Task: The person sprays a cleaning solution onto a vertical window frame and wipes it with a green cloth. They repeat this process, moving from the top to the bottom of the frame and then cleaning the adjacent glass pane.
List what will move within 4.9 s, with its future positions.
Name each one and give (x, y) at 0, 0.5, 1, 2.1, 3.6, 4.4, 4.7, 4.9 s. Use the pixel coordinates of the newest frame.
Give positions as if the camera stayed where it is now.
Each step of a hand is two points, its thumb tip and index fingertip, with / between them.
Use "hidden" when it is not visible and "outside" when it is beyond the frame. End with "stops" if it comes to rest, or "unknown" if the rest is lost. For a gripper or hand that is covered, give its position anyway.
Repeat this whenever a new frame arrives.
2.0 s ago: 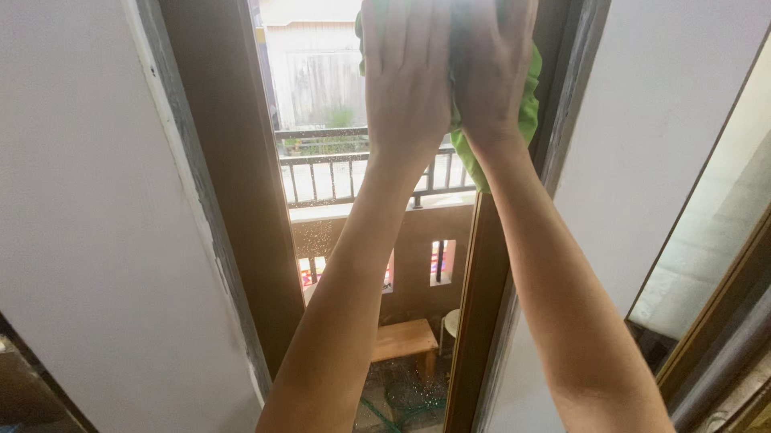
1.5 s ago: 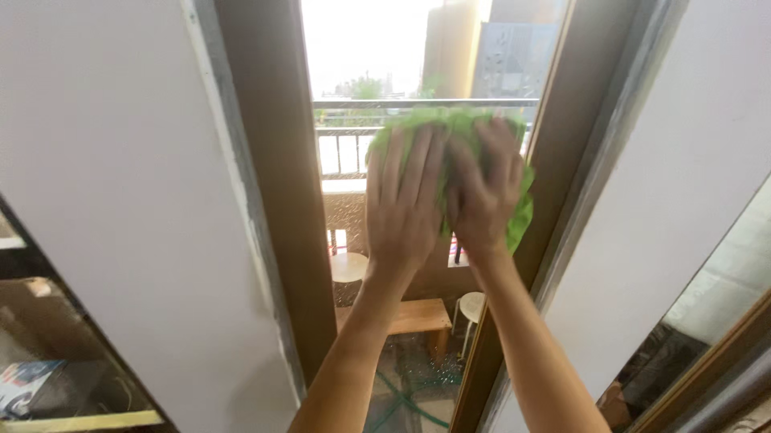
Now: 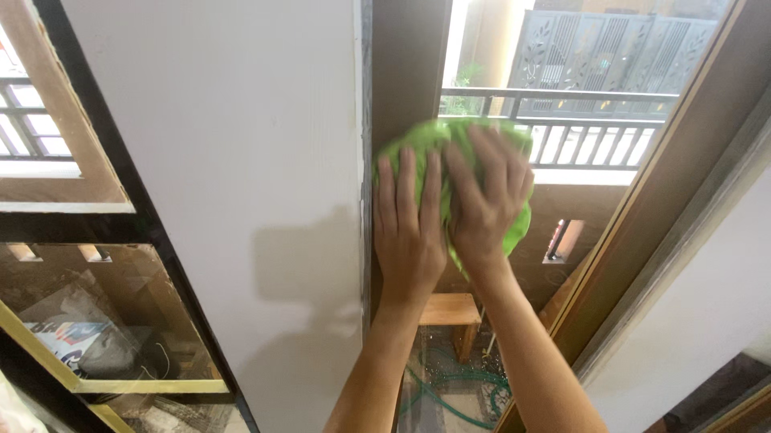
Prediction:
green cleaning cloth: (453, 186) (437, 300) (533, 236) (523, 328) (441, 386) (460, 151) (473, 106) outside
left hand: (431, 198)/(431, 157) (421, 329)/(415, 297) (519, 237)/(530, 199) (506, 341)/(523, 312) (425, 404)/(440, 372) (445, 168)/(442, 107) (461, 120)/(460, 55) outside
right hand: (444, 161)/(447, 143) (428, 305)/(422, 281) (543, 212)/(539, 207) (533, 329)/(536, 310) (446, 390)/(456, 377) (462, 167)/(469, 131) (460, 113)/(477, 71) (494, 1)/outside

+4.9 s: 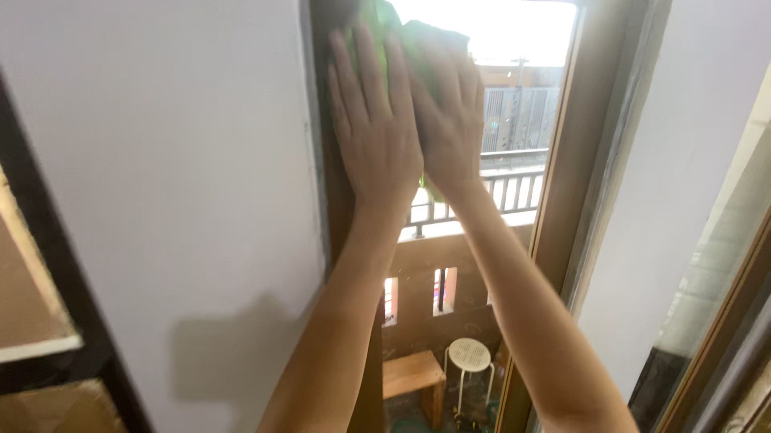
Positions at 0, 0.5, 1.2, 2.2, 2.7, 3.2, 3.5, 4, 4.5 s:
green cleaning cloth: (405, 82) (487, 32) (527, 92) (483, 326) (440, 145) (445, 212) (447, 328) (493, 336) (521, 177)
left hand: (394, 89)/(384, 30) (486, 32)/outside (521, 102)/(526, 54) (474, 336)/(482, 308) (425, 146)/(423, 100) (431, 225)/(432, 185) (441, 339)/(434, 309) (468, 351)/(476, 320) (497, 190)/(504, 142)
right hand: (401, 98)/(403, 57) (495, 34)/(487, 6) (512, 89)/(531, 66) (477, 333)/(482, 312) (440, 145)/(438, 113) (453, 204)/(445, 185) (447, 334)/(437, 314) (511, 346)/(493, 323) (513, 184)/(542, 138)

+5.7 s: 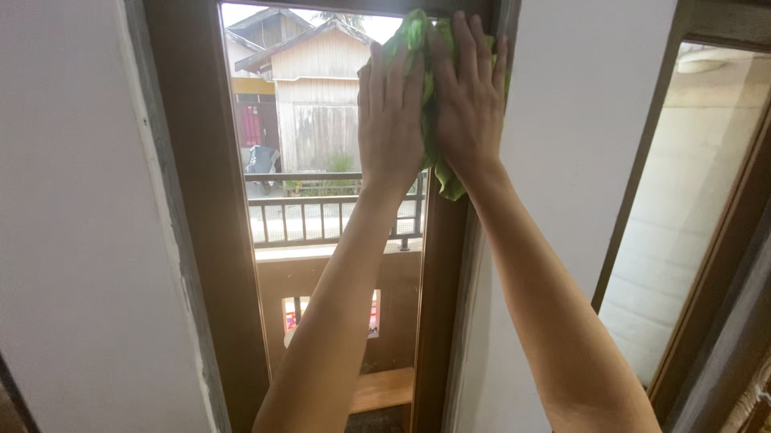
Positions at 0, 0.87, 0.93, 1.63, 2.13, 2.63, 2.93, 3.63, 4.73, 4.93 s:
green cleaning cloth: (434, 94) (400, 258) (391, 281) (313, 170) (295, 150) (319, 287) (307, 358) (260, 235) (313, 396) (342, 318)
left hand: (408, 99)/(414, 48) (388, 271)/(381, 237) (380, 293)/(374, 261) (285, 189)/(294, 132) (272, 154)/(272, 108) (306, 299)/(305, 267) (303, 360)/(294, 329) (254, 265)/(227, 217) (292, 425)/(293, 385) (314, 341)/(318, 301)
right hand: (436, 76)/(434, 27) (398, 255)/(402, 220) (392, 275)/(392, 242) (334, 163)/(310, 115) unknown

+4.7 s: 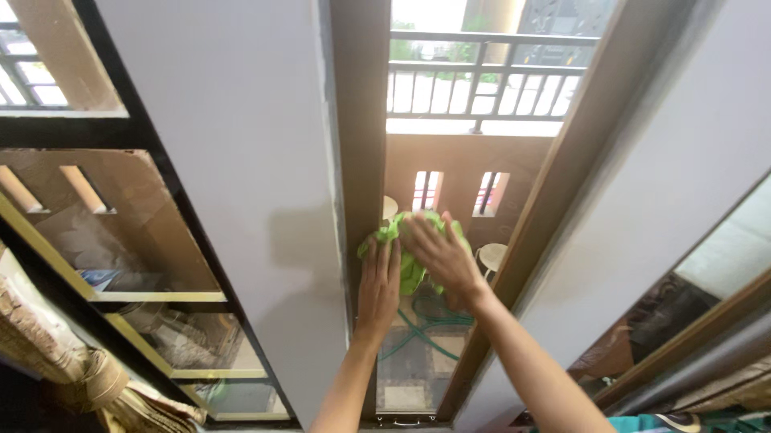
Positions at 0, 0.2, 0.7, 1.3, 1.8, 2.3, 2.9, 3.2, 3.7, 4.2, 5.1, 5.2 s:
green cleaning cloth: (410, 250) (450, 182) (479, 186) (446, 300) (427, 318) (417, 261) (403, 316) (412, 340) (483, 248) (458, 297) (441, 304) (445, 282)
left hand: (391, 270)/(395, 238) (423, 200)/(433, 161) (465, 207)/(469, 168) (436, 317)/(439, 291) (403, 328)/(410, 306) (391, 278)/(393, 253) (384, 333)/(385, 313) (403, 359)/(394, 335) (473, 269)/(466, 245) (446, 314)/(448, 289) (413, 318)/(425, 292) (414, 295)/(426, 266)
right hand: (430, 249)/(398, 228) (466, 182)/(441, 152) (493, 184)/(498, 158) (456, 307)/(451, 287) (438, 316)/(419, 304) (412, 254)/(404, 234) (399, 316)/(389, 298) (411, 342)/(393, 327) (478, 246)/(468, 229) (466, 298)/(460, 278) (459, 295)/(446, 279) (465, 265)/(450, 246)

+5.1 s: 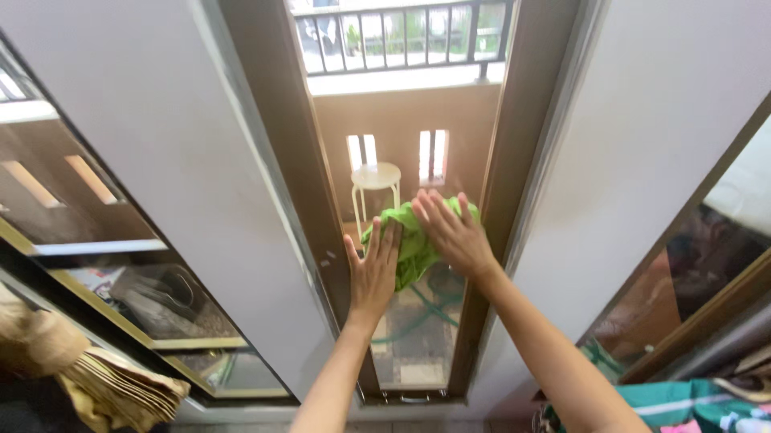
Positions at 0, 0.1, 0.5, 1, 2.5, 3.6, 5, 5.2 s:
green cleaning cloth: (416, 238) (412, 203) outside outside outside outside outside outside
left hand: (386, 259)/(397, 227) (379, 225)/(388, 186) (328, 8)/outside outside (481, 2)/outside outside outside outside
right hand: (437, 226)/(416, 203) (435, 181)/(410, 151) outside outside outside outside outside outside

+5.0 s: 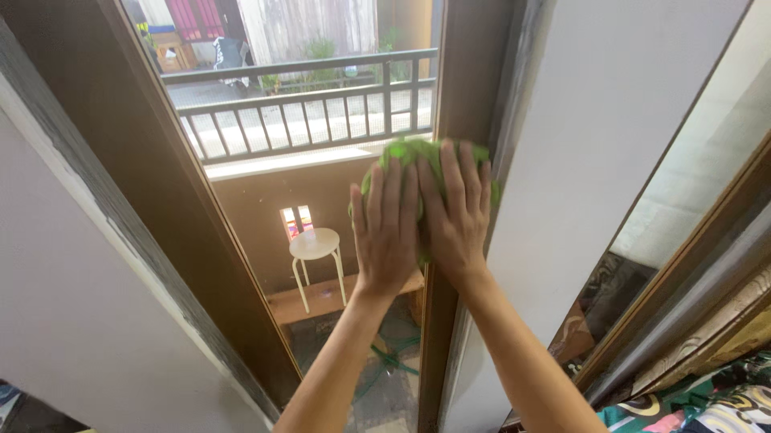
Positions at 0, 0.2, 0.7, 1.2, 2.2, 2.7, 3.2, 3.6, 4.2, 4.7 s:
green cleaning cloth: (424, 192) (427, 106) outside outside (386, 245) (342, 9) outside (330, 90) (318, 253) (243, 65)
left hand: (411, 206)/(407, 168) (411, 134)/(404, 77) outside (424, 16)/outside (377, 268)/(368, 235) (319, 37)/outside outside (313, 113)/(299, 53) (312, 279)/(294, 245) (233, 94)/(201, 18)
right hand: (424, 188)/(424, 158) (425, 102)/(423, 62) outside outside (382, 253)/(380, 224) (336, 2)/outside outside (320, 85)/(331, 21) (309, 254)/(303, 226) (230, 42)/outside

